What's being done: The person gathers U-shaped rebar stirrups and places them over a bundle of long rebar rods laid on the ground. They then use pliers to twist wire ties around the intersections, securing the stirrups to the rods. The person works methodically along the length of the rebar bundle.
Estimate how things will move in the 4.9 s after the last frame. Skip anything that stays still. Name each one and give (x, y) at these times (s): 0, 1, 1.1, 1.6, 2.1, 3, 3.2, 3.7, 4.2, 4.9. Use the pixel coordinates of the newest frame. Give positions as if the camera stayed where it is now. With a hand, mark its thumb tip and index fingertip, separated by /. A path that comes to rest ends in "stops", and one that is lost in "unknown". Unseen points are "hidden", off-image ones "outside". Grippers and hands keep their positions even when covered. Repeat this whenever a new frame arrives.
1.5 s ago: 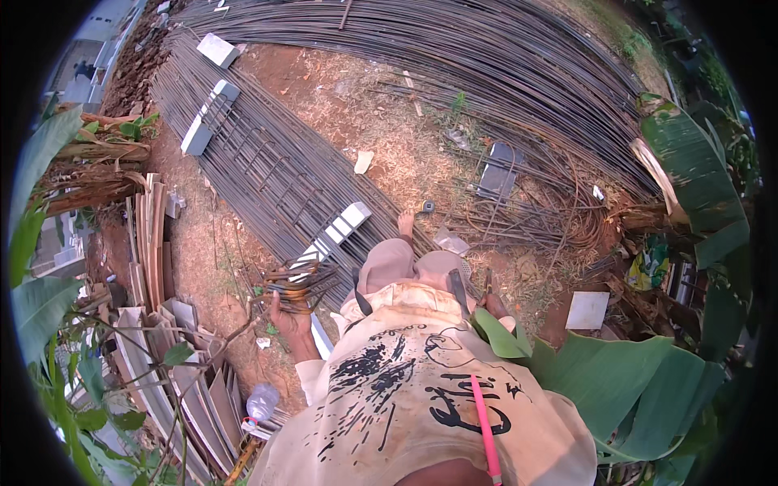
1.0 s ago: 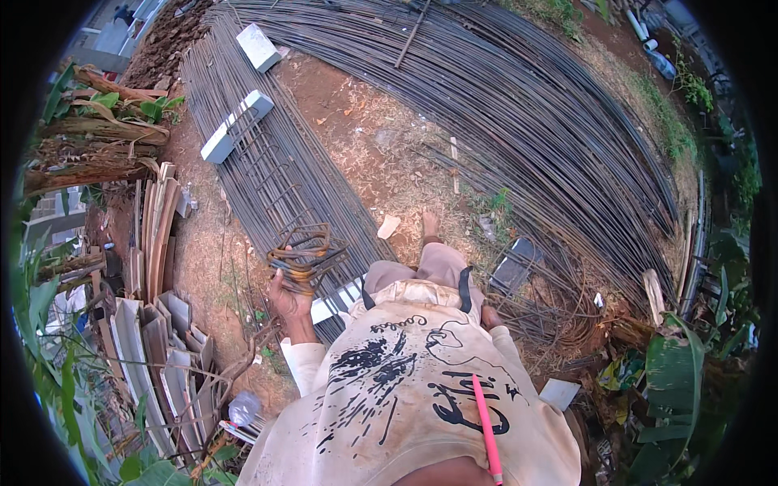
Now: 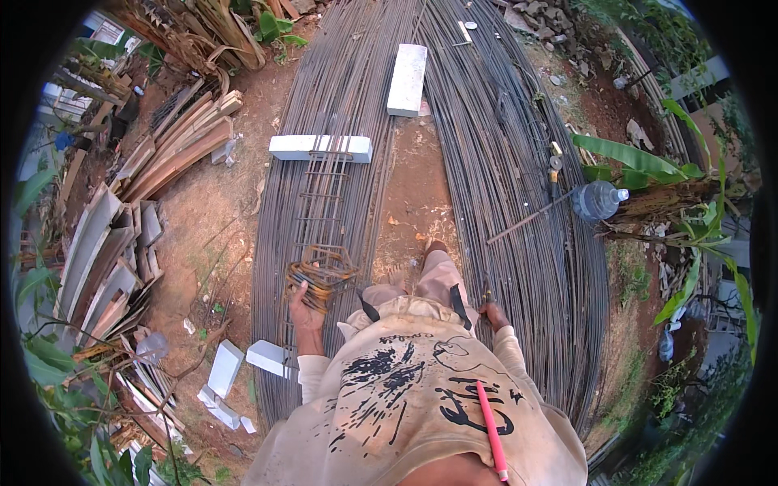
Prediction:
bundle of rebar stirrups: (321, 275) (369, 100) (370, 84) (377, 66) (389, 106) (399, 125) (407, 127) (408, 130) (400, 123) (404, 131)
pliers with yellow bands: (487, 295) (493, 66) (493, 62) (462, 40) (410, 67) (407, 74) stops
left hand: (305, 283)/(306, 265) (362, 99)/(361, 100) (366, 84)/(364, 83) (381, 67)/(374, 72) (391, 106)/(382, 114) (413, 122)/(407, 125) (426, 123)/(419, 125) (434, 129)/(428, 128) (414, 129)/(404, 129) (421, 121)/(416, 124)
right hand: (484, 308)/(479, 311) (504, 73)/(508, 78) (504, 66)/(509, 70) (469, 41)/(478, 42) (419, 65)/(419, 59) (403, 100)/(402, 104) (398, 120)/(405, 129) (405, 129)/(408, 133) (410, 126)/(409, 130) (416, 138)/(408, 140)

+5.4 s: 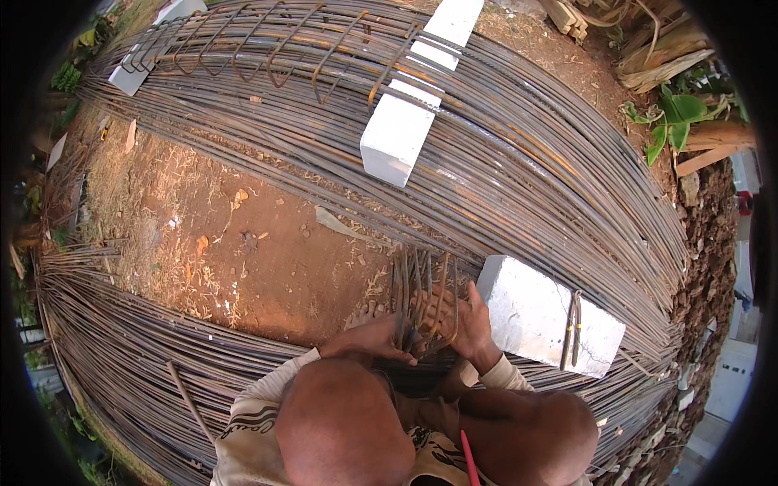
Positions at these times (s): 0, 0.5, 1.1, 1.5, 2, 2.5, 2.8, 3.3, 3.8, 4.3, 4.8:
bundle of rebar stirrups: (425, 298) (424, 311) (421, 303) (416, 303) (394, 296) stops
left hand: (412, 367)/(418, 341) (413, 374)/(418, 361) (401, 366)/(408, 357) (397, 307)/(410, 312) (386, 301)/(394, 296) (380, 310)/(385, 304) (384, 292)/(388, 288) (392, 300)/(391, 295) (394, 301)/(396, 296) (390, 297)/(398, 298) (379, 293)/(380, 305)
right hand: (467, 283)/(432, 286) (434, 314)/(419, 320) (412, 328)/(405, 330) (407, 342)/(402, 327) (390, 325)/(387, 333) (386, 322)/(380, 316) (401, 304)/(392, 308) (407, 302)/(404, 304) (402, 313)/(403, 310) (396, 311)/(401, 294) (386, 314)/(384, 307)

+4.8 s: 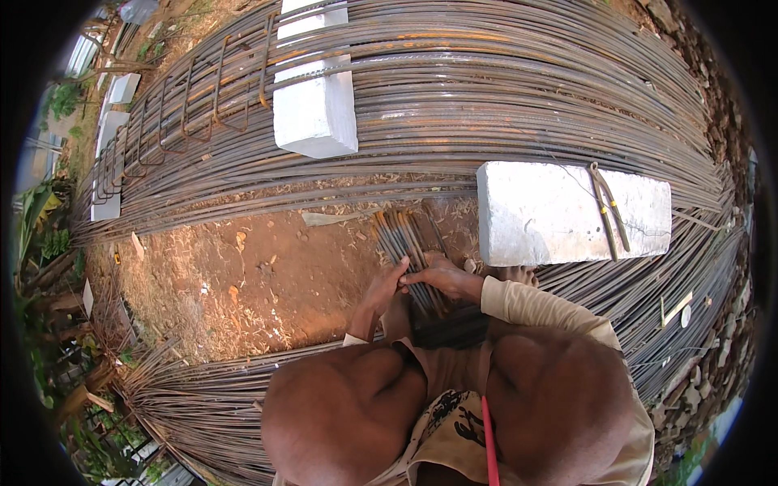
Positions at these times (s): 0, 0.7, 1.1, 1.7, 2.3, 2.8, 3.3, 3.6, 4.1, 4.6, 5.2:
bundle of rebar stirrups: (408, 255) (392, 277) (387, 272) (385, 276) (402, 243) (403, 255) (410, 245) (407, 247) (406, 254) stops
left hand: (397, 258)/(407, 268) (330, 258)/(373, 259) (313, 255)/(353, 248) (294, 270)/(348, 242) (328, 220)/(356, 204) (350, 244)/(379, 235) (404, 243)/(410, 240) (407, 241)/(407, 235) (407, 244)/(408, 238) (407, 248)/(410, 241) (405, 251)/(408, 242)
right hand: (403, 278)/(400, 271) (422, 313)/(420, 298) (440, 294)/(413, 283) (455, 271)/(421, 268) (420, 282)/(420, 276) (410, 286)/(405, 274) (417, 244)/(427, 240) (423, 246)/(428, 242) (426, 244)/(430, 243) (427, 236)/(430, 229) (420, 245)/(427, 237)

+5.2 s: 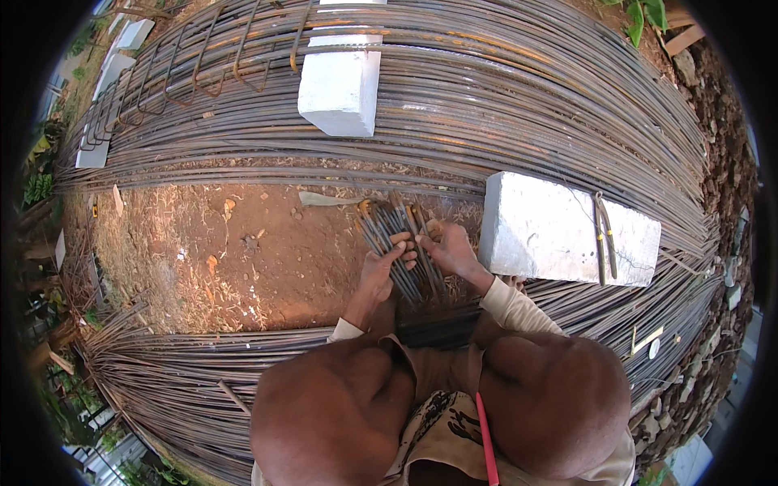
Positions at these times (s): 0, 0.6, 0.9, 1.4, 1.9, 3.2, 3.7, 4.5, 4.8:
bundle of rebar stirrups: (399, 247) (403, 245) (395, 243) (400, 248) (397, 249) (418, 241) stops
left hand: (402, 244)/(406, 236) (406, 239)/(408, 233) (395, 237)/(399, 233) (413, 249)/(408, 245) (409, 249)/(404, 244) (425, 249)/(429, 246) (424, 249)/(423, 259) (400, 257)/(402, 255) (398, 251)/(399, 250)
right hand: (419, 240)/(426, 234) (421, 252)/(431, 242) (431, 238)/(434, 232) (448, 212)/(448, 196) (476, 199)/(464, 180) (433, 224)/(428, 215) (419, 238)/(420, 232) (421, 254)/(422, 241) (421, 253)/(421, 238)

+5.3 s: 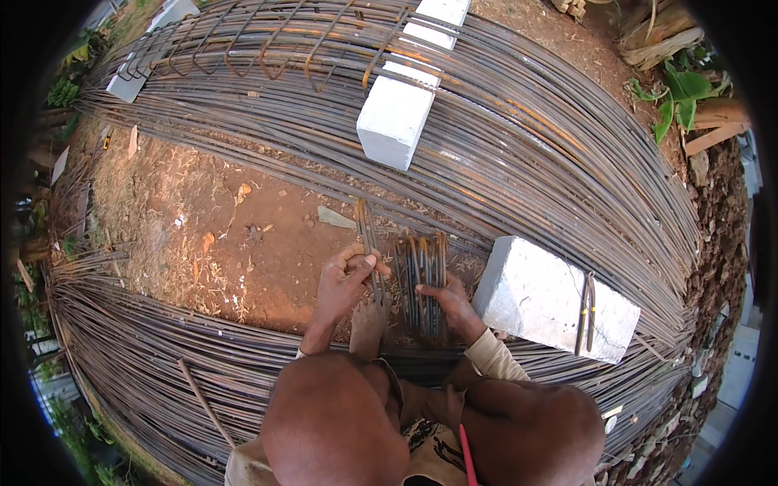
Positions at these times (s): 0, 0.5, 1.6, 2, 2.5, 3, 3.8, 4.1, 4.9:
bundle of rebar stirrups: (423, 282) (420, 281) (437, 287) (431, 286) (473, 261) (683, 282) (667, 248) (666, 230) (564, 133)
single rebar stirrup: (370, 253) (315, 258) (308, 257) stops
left hand: (372, 257)/(376, 256) (295, 243)/(296, 249) (425, 273)/(433, 277) (427, 268)/(433, 276) (450, 261)/(447, 244) (551, 155)/(524, 137) (529, 164)/(495, 127) (510, 180)/(473, 133) (526, 120)/(514, 114)
right hand: (418, 287)/(421, 276) (417, 286)/(419, 278) (432, 287)/(431, 279) (445, 279)/(437, 274) (465, 273)/(463, 252) (696, 295)/(694, 284) (677, 237)/(677, 236) (675, 216)/(675, 213) (566, 105)/(562, 107)

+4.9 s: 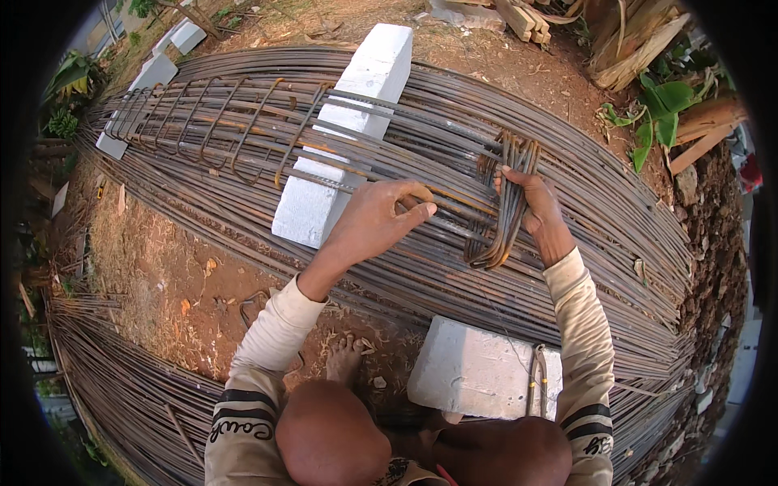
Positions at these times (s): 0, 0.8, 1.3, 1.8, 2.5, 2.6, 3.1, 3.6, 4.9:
bundle of rebar stirrups: (503, 200) (418, 160) (441, 166) (442, 164) (437, 167) (435, 166) (437, 168) (446, 167) (519, 208)
single rebar stirrup: hidden (379, 136) (373, 135) (368, 154) stops
left hand: (431, 211)/(426, 200) (383, 164)/(365, 171) (368, 165)/(355, 164) (278, 176)/(276, 179) (339, 234)/(277, 216) (339, 232)/(277, 215) (340, 232)/(281, 216) (347, 248)/(279, 227) (430, 225)/(432, 224)
right hand: (505, 168)/(503, 169) (408, 130)/(404, 129) (435, 139)/(429, 137) (433, 136)/(430, 138) (429, 137)/(429, 142) (429, 136)/(428, 140) (433, 133)/(433, 139) (443, 131)/(440, 138) (516, 164)/(517, 173)

